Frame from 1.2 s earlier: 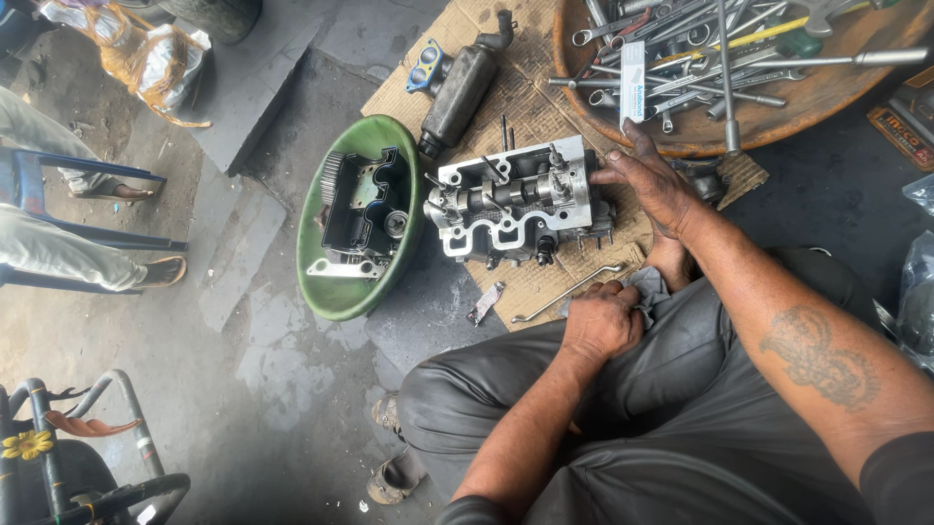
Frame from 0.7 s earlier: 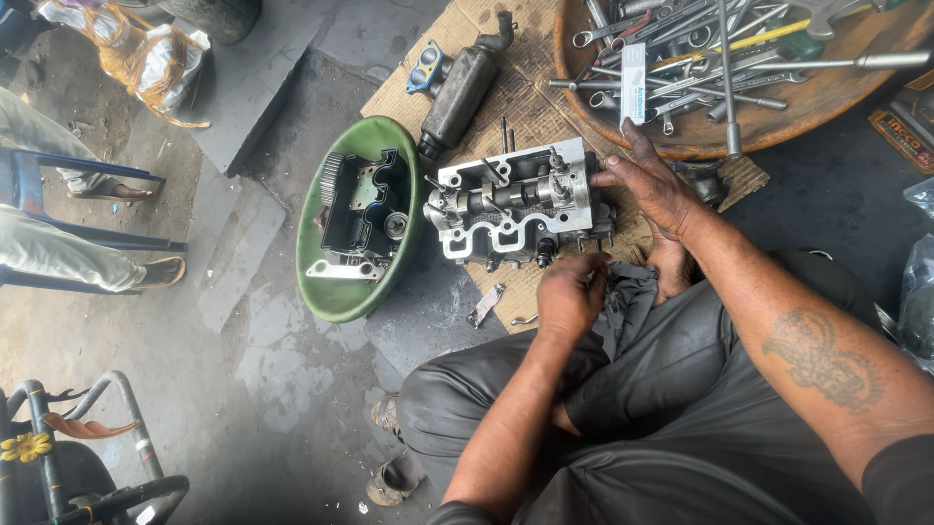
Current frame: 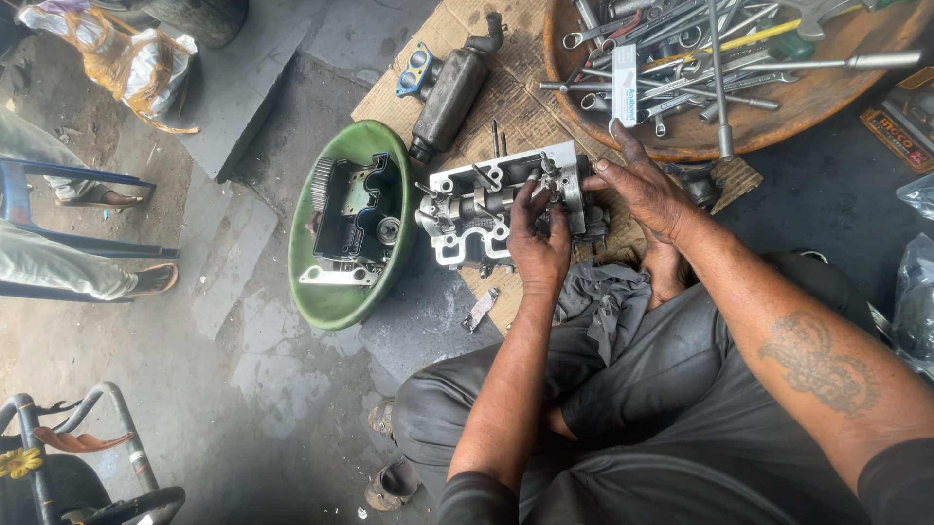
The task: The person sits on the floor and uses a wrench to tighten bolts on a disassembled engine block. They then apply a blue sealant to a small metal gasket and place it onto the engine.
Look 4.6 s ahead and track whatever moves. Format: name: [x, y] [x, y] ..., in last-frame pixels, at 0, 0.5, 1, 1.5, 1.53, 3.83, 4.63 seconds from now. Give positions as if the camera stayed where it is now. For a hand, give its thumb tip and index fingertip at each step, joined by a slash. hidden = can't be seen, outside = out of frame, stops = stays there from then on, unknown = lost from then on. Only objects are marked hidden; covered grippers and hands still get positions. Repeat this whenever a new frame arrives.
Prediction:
left hand: [562, 206]/[531, 182] [561, 207]/[515, 178] [568, 204]/[517, 180] [556, 206]/[524, 174] [555, 206]/[526, 174] [585, 183]/[559, 151] [571, 196]/[544, 136]

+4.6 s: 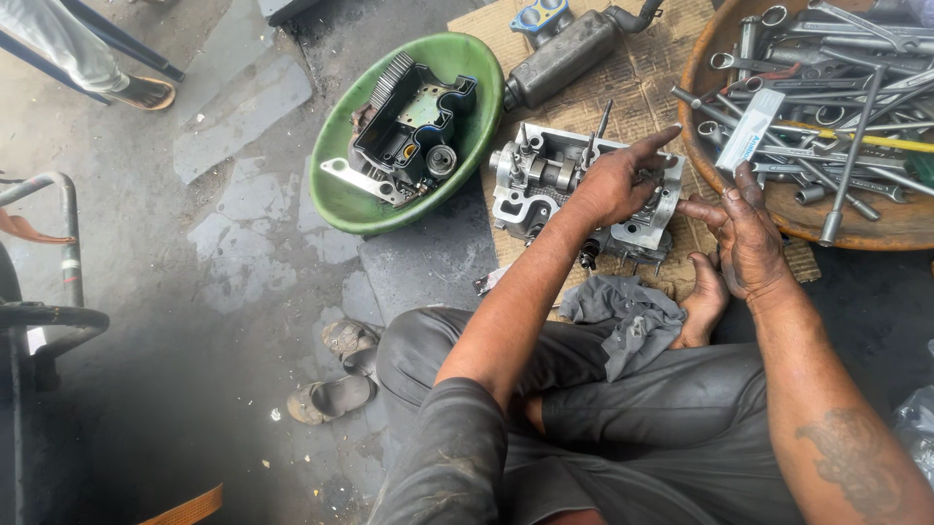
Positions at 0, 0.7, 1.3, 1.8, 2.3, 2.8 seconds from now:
left hand: [661, 187]/[671, 115] [667, 179]/[663, 117] [671, 175]/[669, 111] [634, 204]/[626, 155] [545, 291]/[552, 287] [561, 290]/[573, 258]

